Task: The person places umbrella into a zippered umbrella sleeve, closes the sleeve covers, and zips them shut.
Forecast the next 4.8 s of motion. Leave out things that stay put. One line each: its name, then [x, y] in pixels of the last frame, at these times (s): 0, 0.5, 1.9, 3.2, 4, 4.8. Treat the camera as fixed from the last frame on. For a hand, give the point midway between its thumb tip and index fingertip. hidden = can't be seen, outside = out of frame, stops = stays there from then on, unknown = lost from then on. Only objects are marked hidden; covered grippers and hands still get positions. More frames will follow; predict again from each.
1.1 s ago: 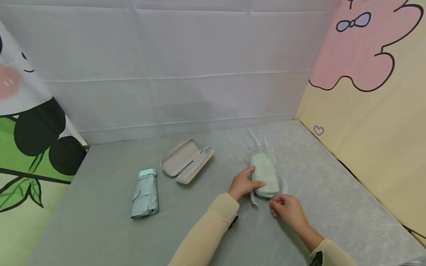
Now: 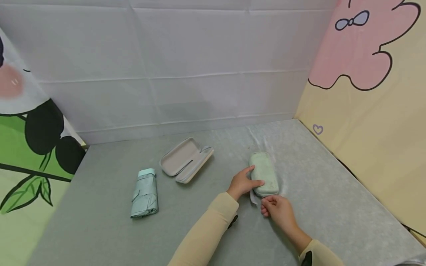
right hand: [254, 202] [258, 201] [252, 203] [249, 198] [254, 177] [203, 165]

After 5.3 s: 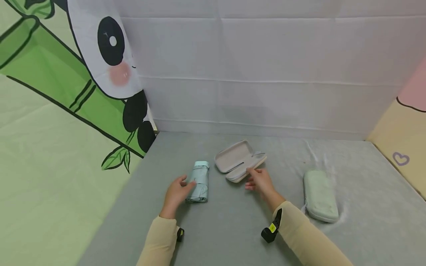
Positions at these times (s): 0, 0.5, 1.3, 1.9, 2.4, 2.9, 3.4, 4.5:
beige zippered umbrella case: [240, 162] [239, 163] [248, 168] [252, 168] stops
left hand: [185, 178] [187, 182] [190, 183] [192, 183] [192, 182] [193, 182] [194, 182] [194, 177]
right hand: [245, 169] [240, 170] [258, 166] [262, 166] [264, 166] stops

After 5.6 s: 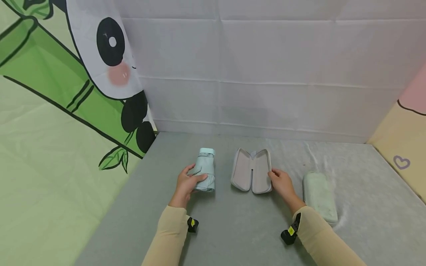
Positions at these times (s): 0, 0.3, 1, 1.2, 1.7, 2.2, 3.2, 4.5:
light blue folded umbrella: [205, 170] [208, 168] [218, 165] [221, 163] [228, 162] [234, 163] [239, 165] [239, 169]
left hand: [195, 168] [198, 166] [208, 163] [211, 162] [218, 161] [223, 161] [229, 163] [229, 166]

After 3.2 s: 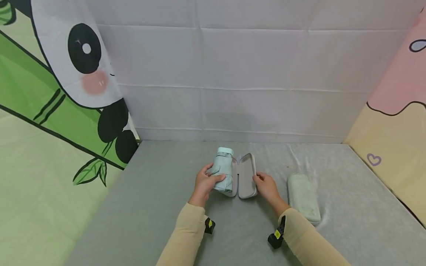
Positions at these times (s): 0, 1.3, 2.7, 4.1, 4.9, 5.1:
light blue folded umbrella: [223, 170] [224, 174] [226, 176] [225, 177] [221, 181] [221, 181]
left hand: [213, 168] [214, 171] [217, 175] [208, 172] [204, 175] [202, 176]
right hand: [248, 175] [247, 174] [245, 173] [244, 170] [231, 166] [228, 167]

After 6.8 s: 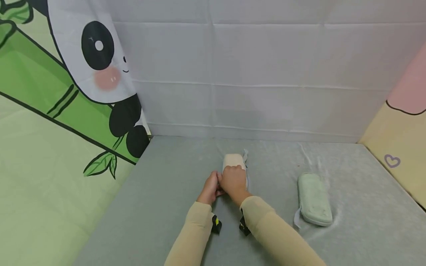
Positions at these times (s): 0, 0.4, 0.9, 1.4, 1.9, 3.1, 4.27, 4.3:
left hand: [216, 175] [219, 175] [217, 175] [217, 176] [218, 174] [223, 170] stops
right hand: [220, 175] [228, 177] [226, 177] [230, 178] [235, 168] [238, 161] [238, 167] [238, 167]

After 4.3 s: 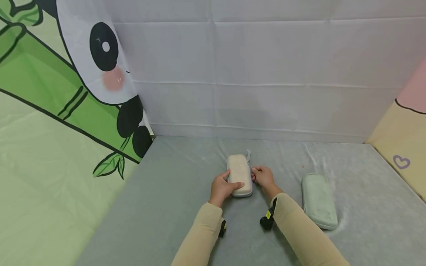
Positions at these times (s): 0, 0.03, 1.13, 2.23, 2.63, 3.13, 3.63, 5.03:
right hand: [245, 170] [245, 170] [246, 173] [248, 173] [248, 174] [248, 177] [248, 178] [249, 183]

